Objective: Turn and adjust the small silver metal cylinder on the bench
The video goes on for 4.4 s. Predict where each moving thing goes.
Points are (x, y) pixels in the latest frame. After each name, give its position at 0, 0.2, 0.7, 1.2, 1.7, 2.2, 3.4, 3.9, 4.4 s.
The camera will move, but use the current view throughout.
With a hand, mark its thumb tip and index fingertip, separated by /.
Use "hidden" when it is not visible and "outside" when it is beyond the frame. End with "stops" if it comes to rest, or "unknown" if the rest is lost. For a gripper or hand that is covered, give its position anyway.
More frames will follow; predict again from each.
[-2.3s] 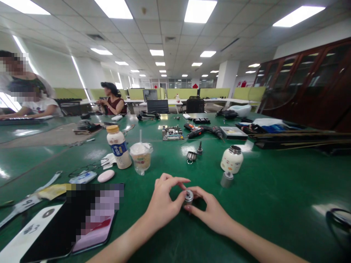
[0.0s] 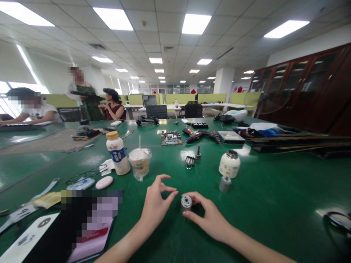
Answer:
left hand: (177, 193)/(172, 180) (175, 199)/(173, 186) (189, 198)/(189, 183) (189, 200)/(189, 176) (182, 191)/(177, 168) (177, 197)/(175, 180) (176, 197)/(174, 183) (187, 197)/(185, 186) (186, 204)/(185, 182)
right hand: (185, 214)/(182, 199) (185, 214)/(182, 199) (185, 214)/(182, 198) (185, 214)/(182, 199) (185, 214)/(183, 199) (185, 213)/(183, 199) (185, 214)/(182, 199) (185, 214)/(183, 198) (189, 213)/(185, 192)

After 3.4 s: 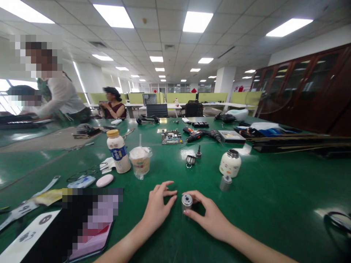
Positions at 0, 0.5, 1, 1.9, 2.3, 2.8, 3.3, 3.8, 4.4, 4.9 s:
left hand: (176, 196)/(175, 182) (188, 196)/(185, 185) (186, 202)/(186, 181) (190, 211)/(191, 206) (189, 212)/(190, 204) (190, 211)/(190, 207) (190, 212)/(191, 203) (190, 212)/(191, 202) (191, 212)/(190, 205) (191, 214)/(185, 188)
right hand: (186, 212)/(183, 197) (186, 212)/(183, 197) (190, 211)/(186, 191) (192, 190)/(194, 185) (196, 193)/(194, 190) (187, 198)/(185, 196) (191, 190)/(193, 186) (194, 191)/(197, 189) (185, 198)/(186, 197) (199, 190)/(197, 188)

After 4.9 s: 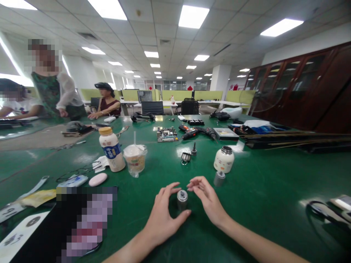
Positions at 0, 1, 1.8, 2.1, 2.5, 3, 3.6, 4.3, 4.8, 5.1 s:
left hand: (185, 209)/(180, 185) (173, 189)/(175, 187) (182, 194)/(185, 180) (183, 192)/(182, 177) (171, 191)/(172, 182) (174, 188)/(173, 177) (182, 192)/(182, 181) (182, 194)/(182, 176) (173, 187)/(170, 175) (171, 191)/(171, 181)
right hand: (193, 186)/(191, 184) (180, 206)/(178, 192) (180, 206)/(178, 194) (180, 206)/(178, 195) (180, 207)/(178, 192) (181, 207)/(178, 193) (180, 207)/(178, 194) (181, 206)/(178, 195) (180, 206)/(178, 192) (180, 206)/(178, 192)

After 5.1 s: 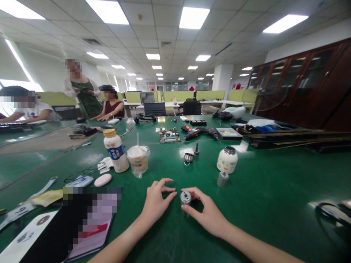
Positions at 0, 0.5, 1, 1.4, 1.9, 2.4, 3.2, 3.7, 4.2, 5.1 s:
left hand: (175, 192)/(174, 182) (176, 192)/(175, 182) (186, 194)/(185, 183) (185, 195)/(184, 180) (176, 189)/(173, 179) (182, 189)/(180, 181) (186, 194)/(184, 179) (185, 191)/(181, 178) (176, 191)/(173, 181) (186, 196)/(187, 183)

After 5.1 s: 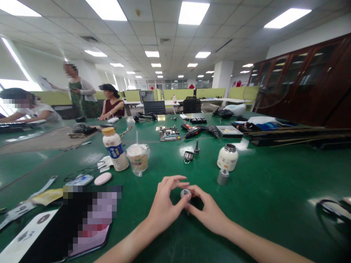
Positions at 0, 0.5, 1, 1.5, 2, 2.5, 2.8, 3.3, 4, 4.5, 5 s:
left hand: (186, 194)/(187, 180) (188, 193)/(187, 178) (175, 192)/(174, 182) (187, 192)/(185, 182) (185, 192)/(183, 178) (186, 187)/(181, 175) (174, 190)/(173, 180) (187, 192)/(185, 178) (179, 184)/(175, 174) (177, 185)/(174, 177) (185, 193)/(187, 181)

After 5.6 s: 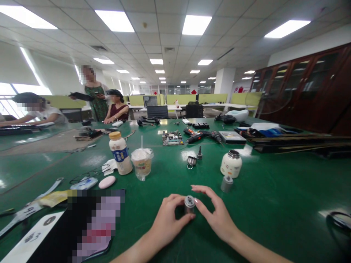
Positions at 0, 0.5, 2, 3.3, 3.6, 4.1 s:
right hand: (195, 199)/(191, 194) (197, 196)/(194, 192) (190, 195)/(192, 189) (190, 196)/(192, 188) (196, 189)/(197, 185) (193, 194)/(193, 191)

